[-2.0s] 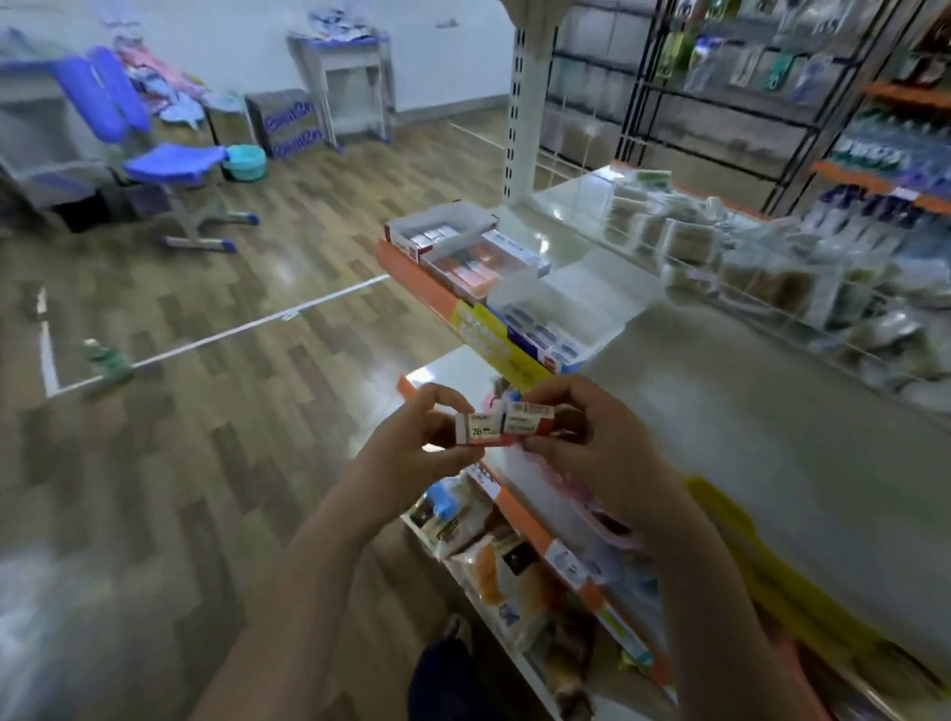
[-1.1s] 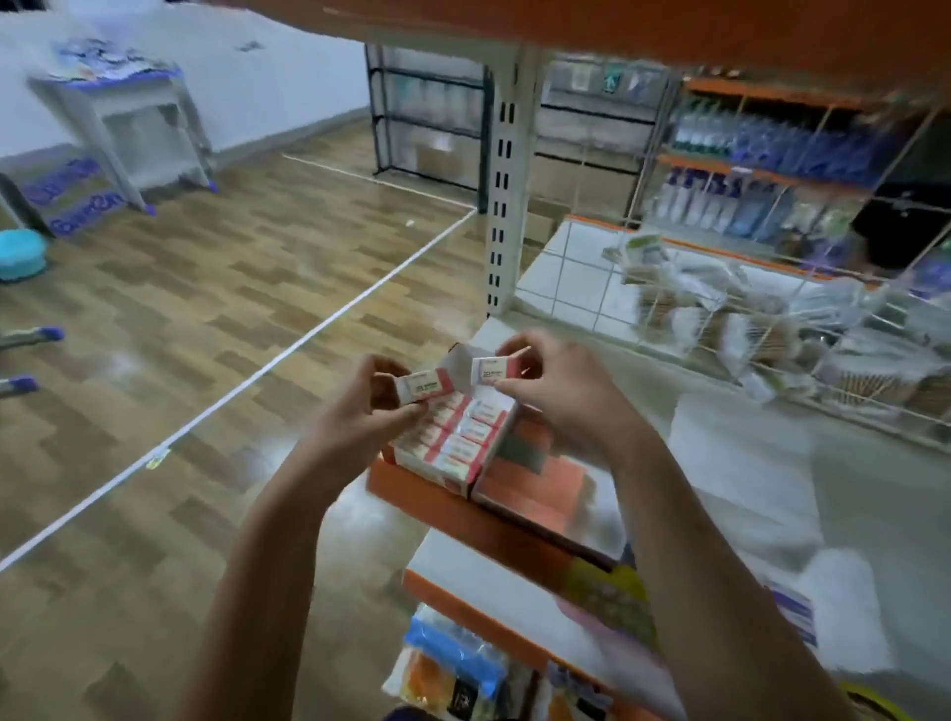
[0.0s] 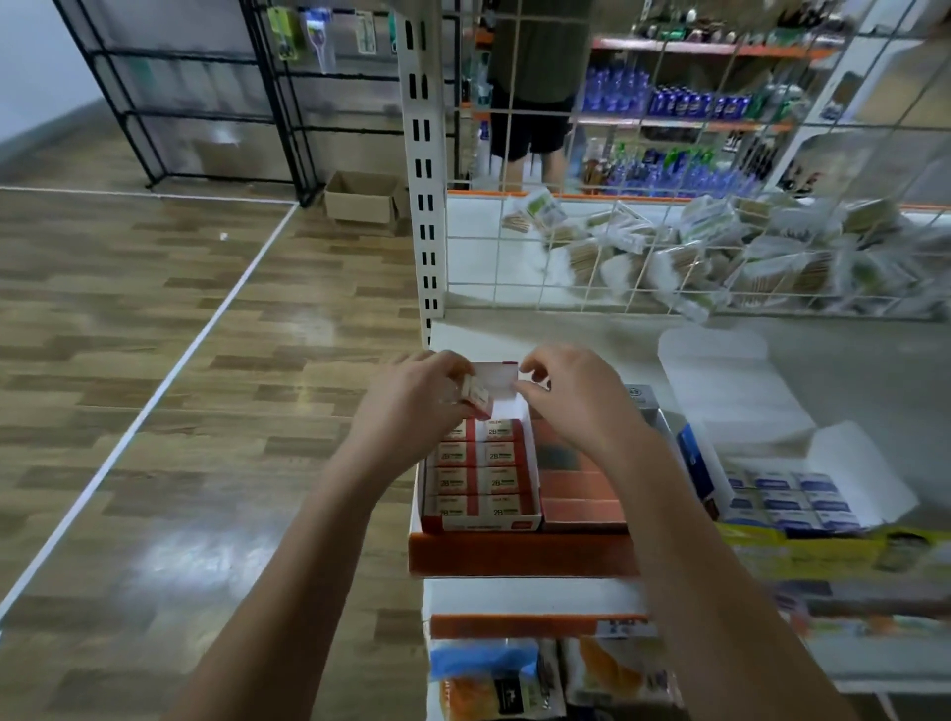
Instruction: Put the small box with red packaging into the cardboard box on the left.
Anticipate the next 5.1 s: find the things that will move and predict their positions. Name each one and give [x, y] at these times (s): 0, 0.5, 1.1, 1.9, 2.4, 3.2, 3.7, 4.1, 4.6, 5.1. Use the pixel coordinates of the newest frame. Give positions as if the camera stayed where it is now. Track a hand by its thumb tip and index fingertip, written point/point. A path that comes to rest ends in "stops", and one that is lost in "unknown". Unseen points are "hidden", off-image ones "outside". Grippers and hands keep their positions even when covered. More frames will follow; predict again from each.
small red and white eraser box: [475, 394] [503, 396] [494, 406] hidden hidden hidden hidden hidden hidden hidden
left hand: [481, 398]/[476, 362] [495, 395]/[501, 366] [503, 404]/[495, 398] [498, 408]/[492, 403] [624, 367]/[621, 356] outside outside outside outside outside
right hand: [516, 371]/[517, 362] [529, 414]/[538, 426] [528, 411]/[535, 426] [527, 413]/[535, 431] [643, 375]/[641, 360] outside outside outside outside outside

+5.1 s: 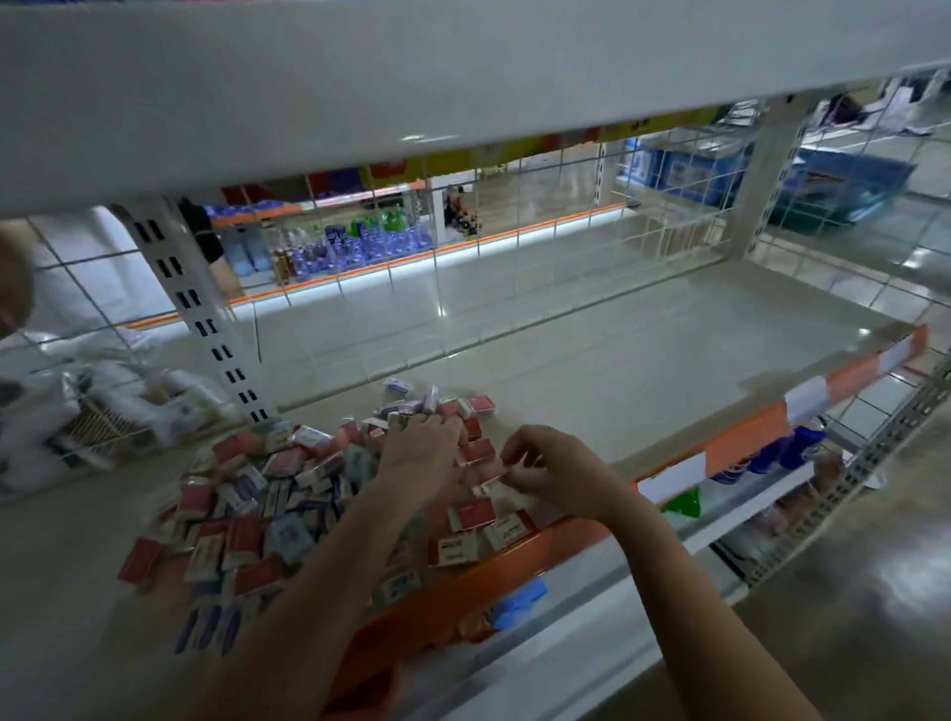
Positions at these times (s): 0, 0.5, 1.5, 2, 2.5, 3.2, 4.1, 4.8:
small red and white eraser box: hidden [478, 447] outside hidden hidden outside outside outside
small red and white eraser box: [492, 477] [515, 445] outside hidden hidden outside hidden hidden
left hand: [470, 453]/[465, 430] [463, 433]/[466, 423] outside unknown
right hand: [500, 472]/[502, 458] [529, 425]/[530, 440] outside unknown

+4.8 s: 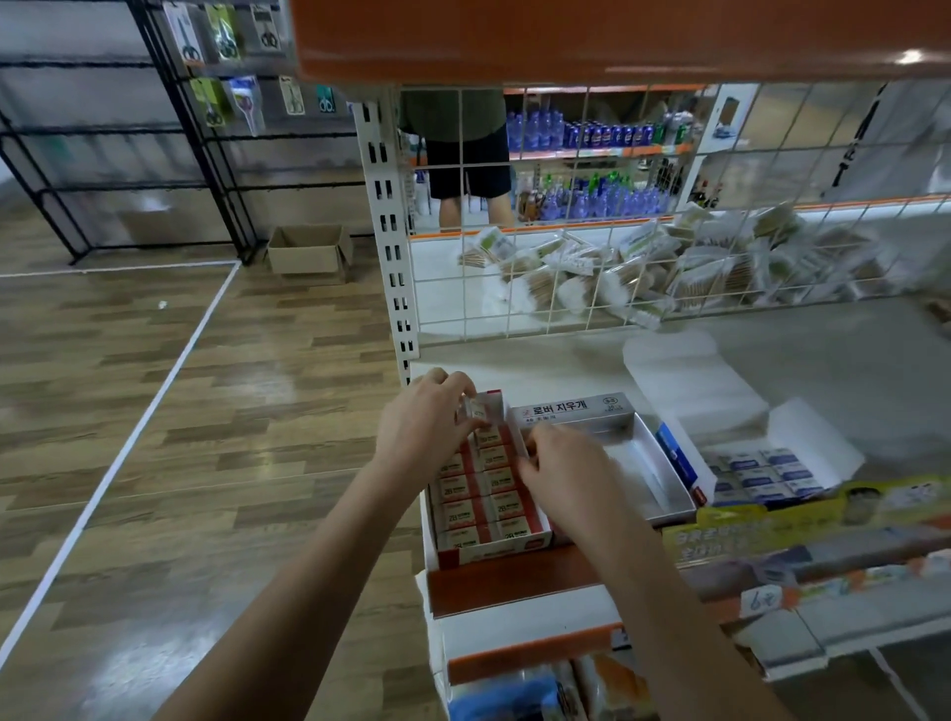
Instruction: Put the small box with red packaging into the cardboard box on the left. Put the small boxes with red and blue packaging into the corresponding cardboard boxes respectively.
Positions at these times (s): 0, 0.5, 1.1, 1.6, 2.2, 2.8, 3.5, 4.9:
left hand: [484, 408]/[472, 382] [450, 402]/[466, 409] [484, 393]/[490, 397] [865, 429]/[844, 402] outside outside outside outside
right hand: [512, 446]/[520, 444] [516, 440]/[521, 442] [523, 451]/[526, 454] [862, 430]/[855, 395] outside outside outside outside

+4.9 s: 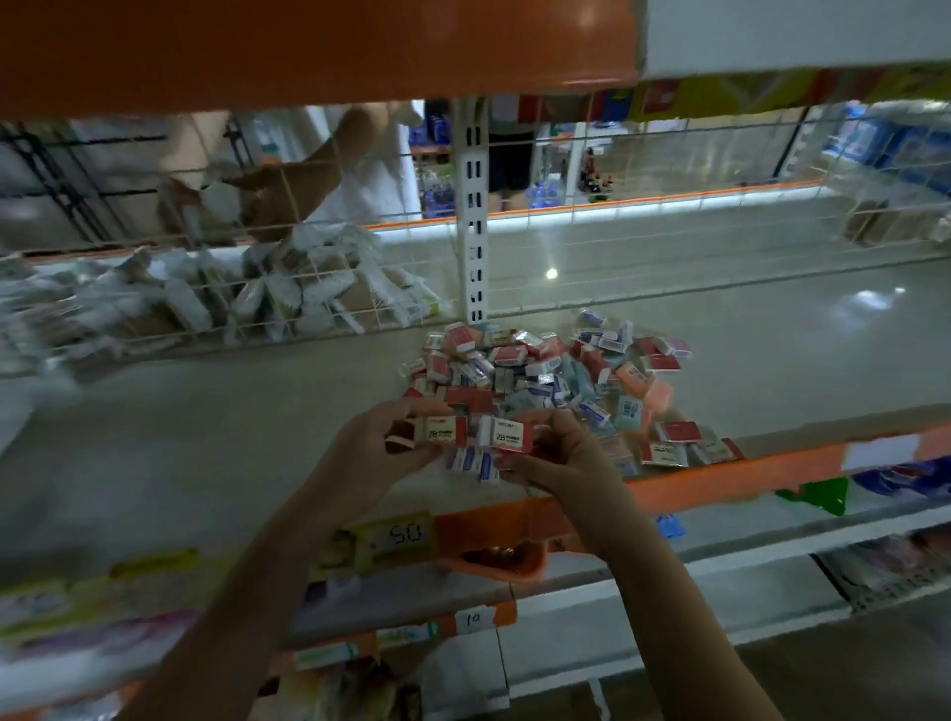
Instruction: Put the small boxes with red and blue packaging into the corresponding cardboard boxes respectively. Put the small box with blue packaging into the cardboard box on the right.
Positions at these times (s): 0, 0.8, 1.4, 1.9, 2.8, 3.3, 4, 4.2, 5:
small red and white eraser box: [441, 430] outside outside outside outside outside outside outside outside
small red and white eraser box: [507, 434] outside outside outside outside outside outside stops
left hand: [442, 448]/[452, 410] outside outside outside outside outside outside outside [315, 568]/[331, 533]
right hand: [505, 462]/[508, 431] outside outside outside outside outside outside outside [355, 622]/[394, 617]

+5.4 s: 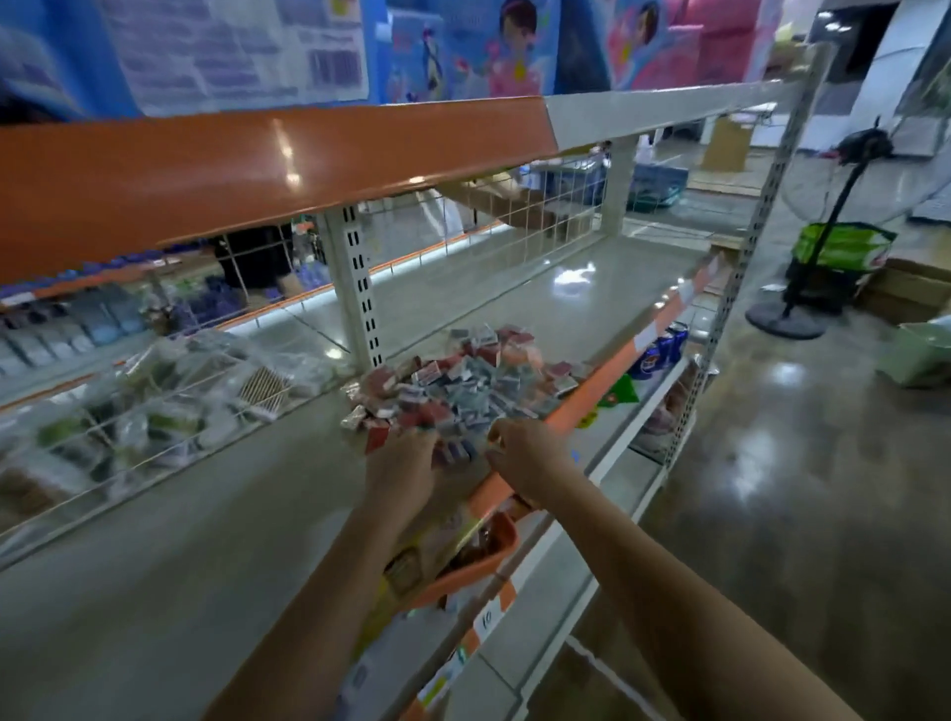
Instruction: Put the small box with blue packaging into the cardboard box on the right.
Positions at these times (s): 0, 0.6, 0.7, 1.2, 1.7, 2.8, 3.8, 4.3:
small blue and white eraser box: hidden [458, 455] [458, 455] [438, 472] [266, 676] outside outside hidden
small blue and white eraser box: hidden [483, 432] [484, 429] [466, 441] [308, 603] outside hidden hidden
left hand: [429, 455]/[437, 439] [465, 454]/[450, 441] [465, 454]/[453, 435] [444, 467]/[424, 462] [276, 679]/[246, 670] outside outside outside
right hand: [490, 443]/[497, 438] [484, 427]/[483, 424] [488, 426]/[484, 418] [467, 438]/[451, 427] [328, 599]/[306, 592] outside outside outside

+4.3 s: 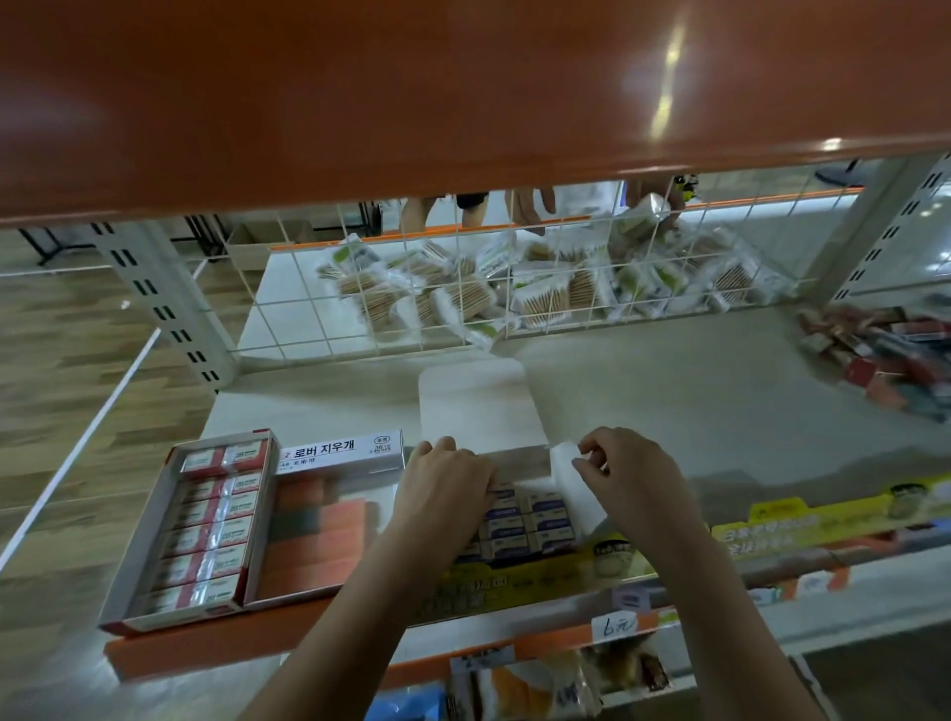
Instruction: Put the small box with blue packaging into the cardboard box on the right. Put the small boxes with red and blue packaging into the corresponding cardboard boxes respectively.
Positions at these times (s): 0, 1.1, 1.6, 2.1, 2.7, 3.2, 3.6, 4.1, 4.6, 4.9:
small red and white eraser box: hidden hidden hidden [932, 375] outside outside outside outside outside outside
left hand: [500, 467]/[490, 471] outside [945, 389]/[944, 362] outside/[918, 352] outside/[947, 341] outside outside outside outside outside
right hand: [576, 449]/[578, 437] outside outside outside outside outside outside outside outside outside

